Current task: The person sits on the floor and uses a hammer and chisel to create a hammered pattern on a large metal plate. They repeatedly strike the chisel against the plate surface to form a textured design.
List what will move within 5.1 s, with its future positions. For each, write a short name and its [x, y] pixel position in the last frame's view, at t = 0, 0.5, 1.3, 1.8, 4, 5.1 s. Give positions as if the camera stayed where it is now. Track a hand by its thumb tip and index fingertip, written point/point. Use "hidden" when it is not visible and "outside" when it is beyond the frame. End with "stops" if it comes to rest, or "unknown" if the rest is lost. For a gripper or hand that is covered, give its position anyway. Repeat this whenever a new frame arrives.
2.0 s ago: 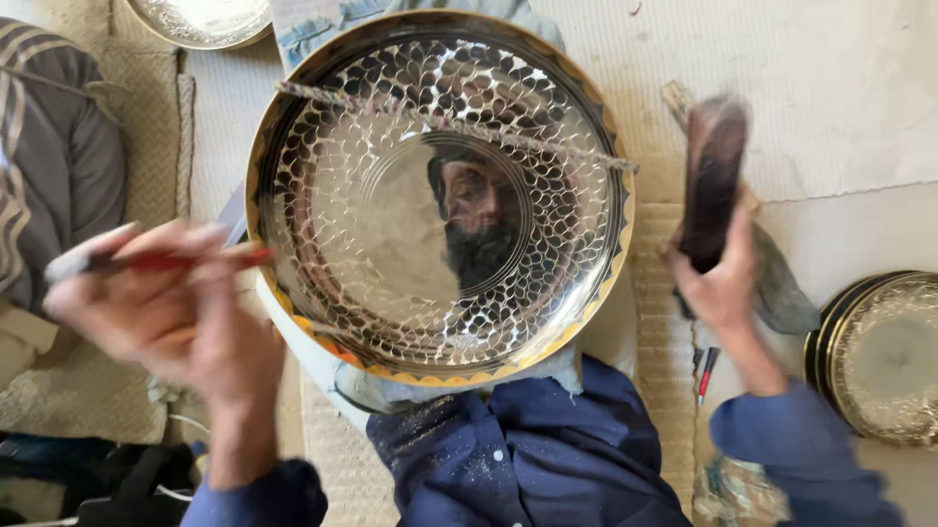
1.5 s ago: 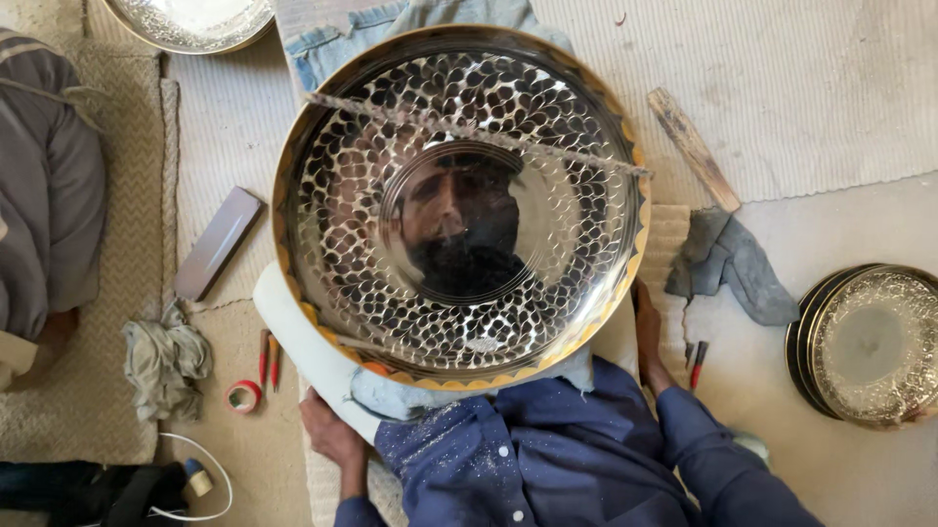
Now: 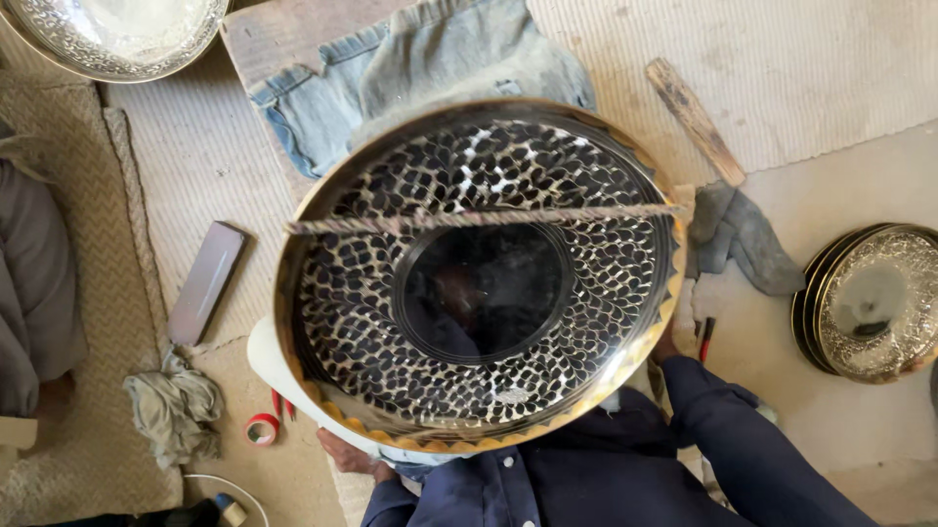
red-handled metal chisel: hidden hidden [311, 135] [313, 129] [308, 147] [421, 221]
dark wooden mallet stick: hidden [632, 244] [647, 251] [660, 306] [640, 287] [640, 287]
large patterned metal plate: [481, 278] [418, 207] [471, 205] [470, 208] [462, 211] [477, 216]
left hand: [353, 398]/[341, 399] [337, 381]/[333, 384] [337, 123]/[331, 101] [345, 118]/[335, 101] [325, 143]/[327, 120] [407, 228]/[421, 212]
right hand: [627, 286]/[627, 284] [633, 257]/[632, 249] [636, 214]/[636, 203] [651, 251]/[655, 228] [559, 443]/[556, 425] [659, 315]/[670, 293]

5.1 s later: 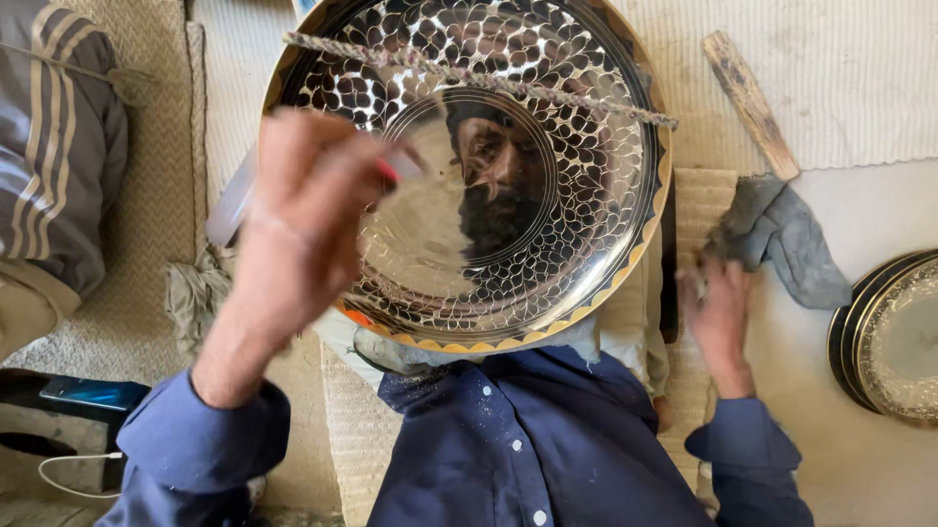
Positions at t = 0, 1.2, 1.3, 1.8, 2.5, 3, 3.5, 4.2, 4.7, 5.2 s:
red-handled metal chisel: [390, 168] [497, 290] [497, 291] [503, 292] [503, 282] [510, 299] [514, 302] [514, 287] stops
dark wooden mallet stick: [668, 263] [800, 324] [730, 301] [596, 303] [651, 288] [589, 314] [615, 315] [600, 303] [621, 299] [647, 290]
left hand: [372, 177]/[389, 156] [484, 321]/[520, 264] [487, 322]/[523, 265] [488, 315]/[530, 261] [494, 314]/[520, 261] [502, 329]/[543, 275] [502, 329]/[545, 278] [503, 318]/[538, 263] stops
right hand: [683, 276]/[699, 252] [730, 411]/[710, 339] [661, 404]/[666, 333] [621, 386]/[645, 306] [643, 380]/[676, 294] [624, 398]/[657, 319] [622, 399]/[652, 324] [639, 389]/[673, 305] [640, 378]/[665, 294] [635, 371]/[661, 295]

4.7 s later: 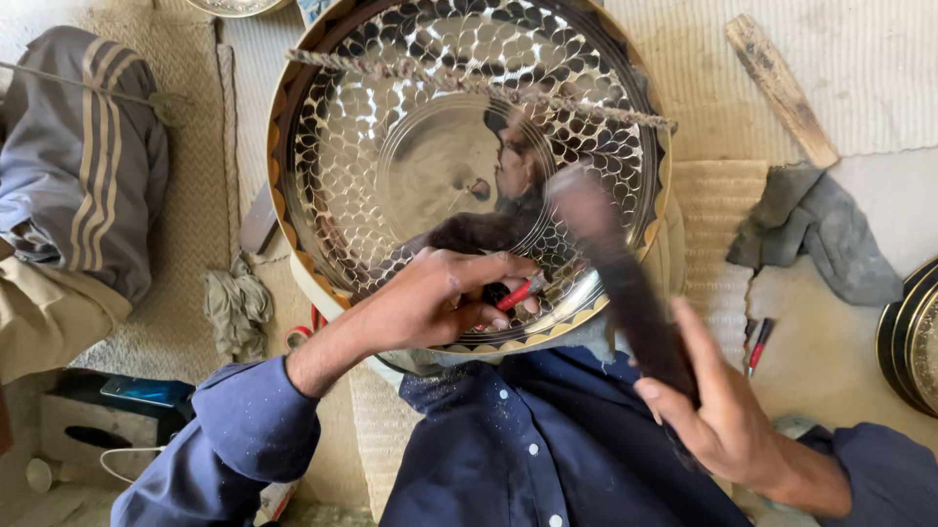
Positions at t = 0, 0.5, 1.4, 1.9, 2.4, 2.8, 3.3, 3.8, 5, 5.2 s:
dark wooden mallet stick: [627, 300] [659, 290] [608, 300] [647, 304] [596, 312] [597, 319] [659, 290] [665, 285] [662, 282] [688, 279]
left hand: [501, 322]/[539, 269] [502, 320]/[540, 267] [497, 324]/[536, 272] [496, 322]/[535, 271] [494, 324]/[536, 282] [489, 323]/[534, 289] [506, 317]/[529, 263] stops
right hand: [650, 382]/[676, 294] [649, 374]/[677, 295] [655, 384]/[676, 295] [649, 393]/[674, 314] [655, 398]/[679, 325] [650, 402]/[677, 325] [667, 386]/[703, 313] [656, 378]/[681, 285] [669, 375]/[694, 285] [688, 372]/[708, 289]

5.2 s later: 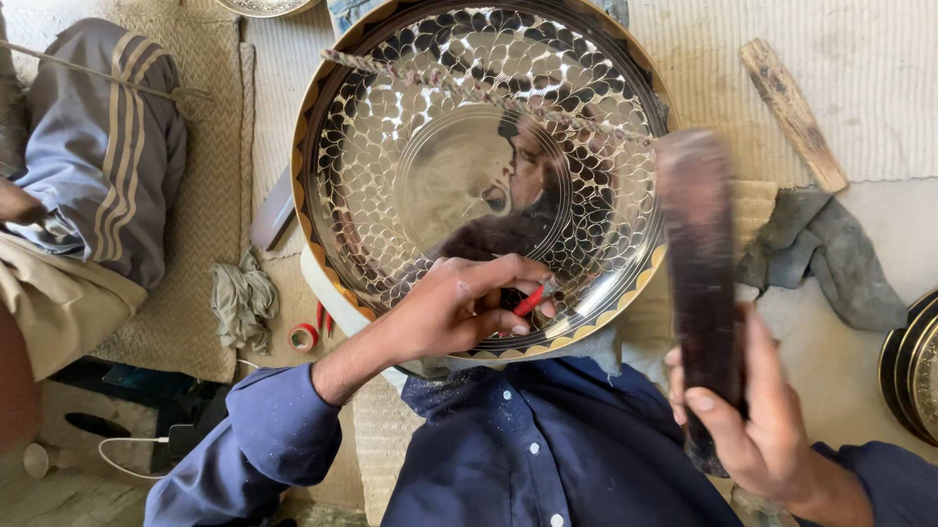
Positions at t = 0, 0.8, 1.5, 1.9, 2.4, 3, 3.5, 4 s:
red-handled metal chisel: [531, 300] [532, 300] [478, 274] [484, 271] [489, 270] [487, 268] [493, 266] [496, 269]
dark wooden mallet stick: [701, 297] [655, 301] [791, 323] [739, 217] [621, 192] [597, 230] [604, 201] [605, 239]
left hand: [523, 326]/[545, 277] [523, 320]/[550, 275] [496, 294]/[476, 245] [500, 292]/[473, 243] [499, 290]/[482, 242] [500, 289]/[483, 241] [506, 290]/[491, 249] [506, 289]/[495, 239]
right hand: [697, 390]/[720, 308] [684, 377]/[706, 290] [666, 346]/[700, 299] [678, 317]/[725, 270] [683, 286]/[754, 179] [697, 287]/[635, 199] [717, 281]/[631, 207] [700, 282]/[647, 193]

